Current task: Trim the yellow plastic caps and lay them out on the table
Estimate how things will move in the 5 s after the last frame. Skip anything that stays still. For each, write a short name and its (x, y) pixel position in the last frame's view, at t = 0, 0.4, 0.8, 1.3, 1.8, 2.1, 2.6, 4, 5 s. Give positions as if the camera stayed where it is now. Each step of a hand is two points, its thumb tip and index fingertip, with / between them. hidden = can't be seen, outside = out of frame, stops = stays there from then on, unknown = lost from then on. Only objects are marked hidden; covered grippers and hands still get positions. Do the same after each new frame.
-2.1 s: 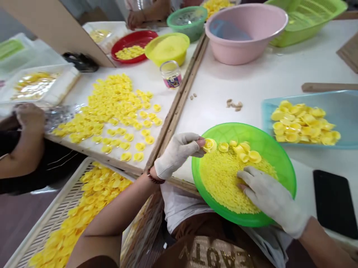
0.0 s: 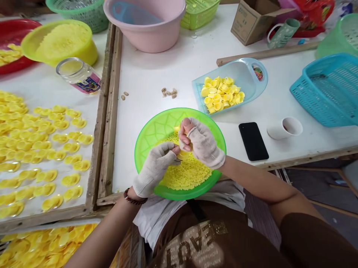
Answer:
yellow plastic cap: (184, 152) (185, 154) (161, 150) hidden hidden hidden hidden hidden hidden
yellow plastic cap: hidden hidden hidden hidden hidden (164, 145) (178, 153) (171, 153) (128, 154)
left hand: (182, 149)/(180, 151) (183, 152)/(180, 153) (152, 148)/(152, 151) (71, 154)/(74, 158) (147, 139)/(150, 133) (165, 138)/(165, 137) (176, 150)/(178, 152) (168, 152)/(168, 155) (119, 159)/(124, 156)
right hand: (184, 119)/(187, 134) (193, 122)/(196, 135) (192, 163)/(192, 163) (190, 161)/(190, 164) (166, 139)/(164, 129) (179, 157)/(177, 151) unknown

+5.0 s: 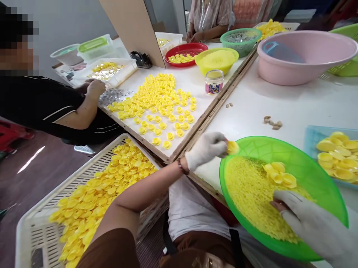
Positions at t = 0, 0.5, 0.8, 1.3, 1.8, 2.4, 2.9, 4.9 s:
yellow plastic cap: hidden hidden (277, 167) (273, 166) (264, 175) (281, 190) (277, 184) hidden
left hand: (225, 146)/(227, 146) (130, 119)/(128, 123) unknown

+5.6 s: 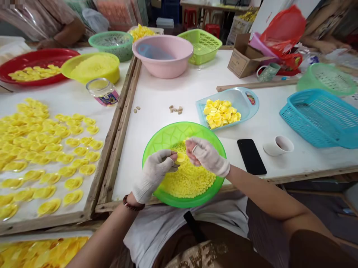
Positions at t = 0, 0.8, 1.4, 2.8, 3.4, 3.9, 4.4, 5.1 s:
yellow plastic cap: (180, 157) (189, 165) (177, 161) hidden hidden hidden hidden hidden
yellow plastic cap: hidden hidden hidden (189, 144) (174, 155) (180, 157) (190, 165) (153, 158)
left hand: (179, 156)/(177, 158) (189, 162)/(188, 163) (175, 159)/(176, 162) (99, 132)/(97, 132) (172, 149)/(172, 151) (176, 157)/(177, 155) (187, 162)/(188, 161) (148, 155)/(150, 155)
right hand: (182, 144)/(189, 153) (195, 130)/(193, 140) (191, 162)/(190, 164) (191, 152)/(188, 151) (182, 159)/(177, 152) (179, 154)/(188, 163) (192, 128)/(192, 141) (184, 166)/(178, 155)

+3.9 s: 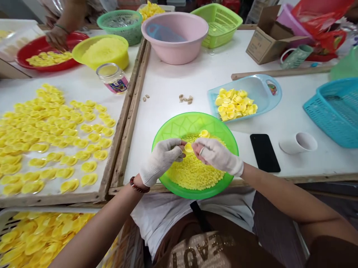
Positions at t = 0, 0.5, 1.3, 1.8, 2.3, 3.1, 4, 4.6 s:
yellow plastic cap: (189, 147) (199, 156) (162, 147) hidden hidden hidden hidden hidden
left hand: (185, 148)/(186, 146) (197, 153)/(197, 152) (157, 144)/(158, 144) unknown
right hand: (189, 145)/(198, 155) (206, 117)/(204, 132) (193, 157)/(188, 146) (202, 162)/(198, 152) (197, 159)/(189, 153) (51, 140)/(48, 127) (58, 116)/(59, 108) (58, 121)/(53, 109)

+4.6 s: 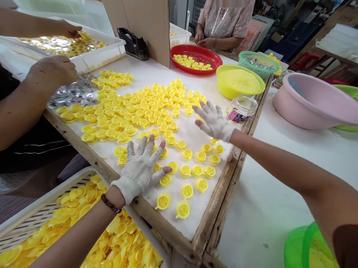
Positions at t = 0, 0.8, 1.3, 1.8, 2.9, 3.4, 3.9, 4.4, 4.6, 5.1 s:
yellow plastic cap: (345, 260) (345, 260) (345, 260) (345, 260) (345, 260) (345, 260) (345, 260) (331, 253) (328, 251) (330, 258)
left hand: (168, 166)/(162, 144) (187, 151)/(183, 133) (200, 137)/(192, 121) unknown
right hand: (193, 122)/(192, 107) (193, 130)/(193, 117) (192, 116)/(192, 106) (201, 113)/(200, 101) (243, 137)/(238, 117) outside outside outside/(346, 259) outside/(345, 252) outside

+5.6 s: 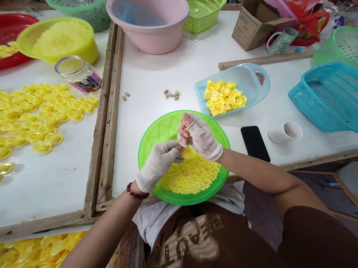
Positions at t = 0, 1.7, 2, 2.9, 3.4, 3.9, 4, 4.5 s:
light blue plastic scoop: (233, 89) (233, 89) (233, 89) (229, 92) (242, 56) (203, 57) (203, 47) (231, 38)
heap of yellow plastic caps: (224, 97) (224, 97) (224, 97) (222, 98) (233, 71) (194, 107) (192, 119) (188, 141)
right hand: (181, 114)/(186, 126) (212, 136)/(201, 131) (178, 139)/(175, 137) (243, 96)/(250, 94) (268, 74)/(272, 66) (232, 76)/(236, 64) (233, 75)/(237, 59) (252, 72)/(266, 55)

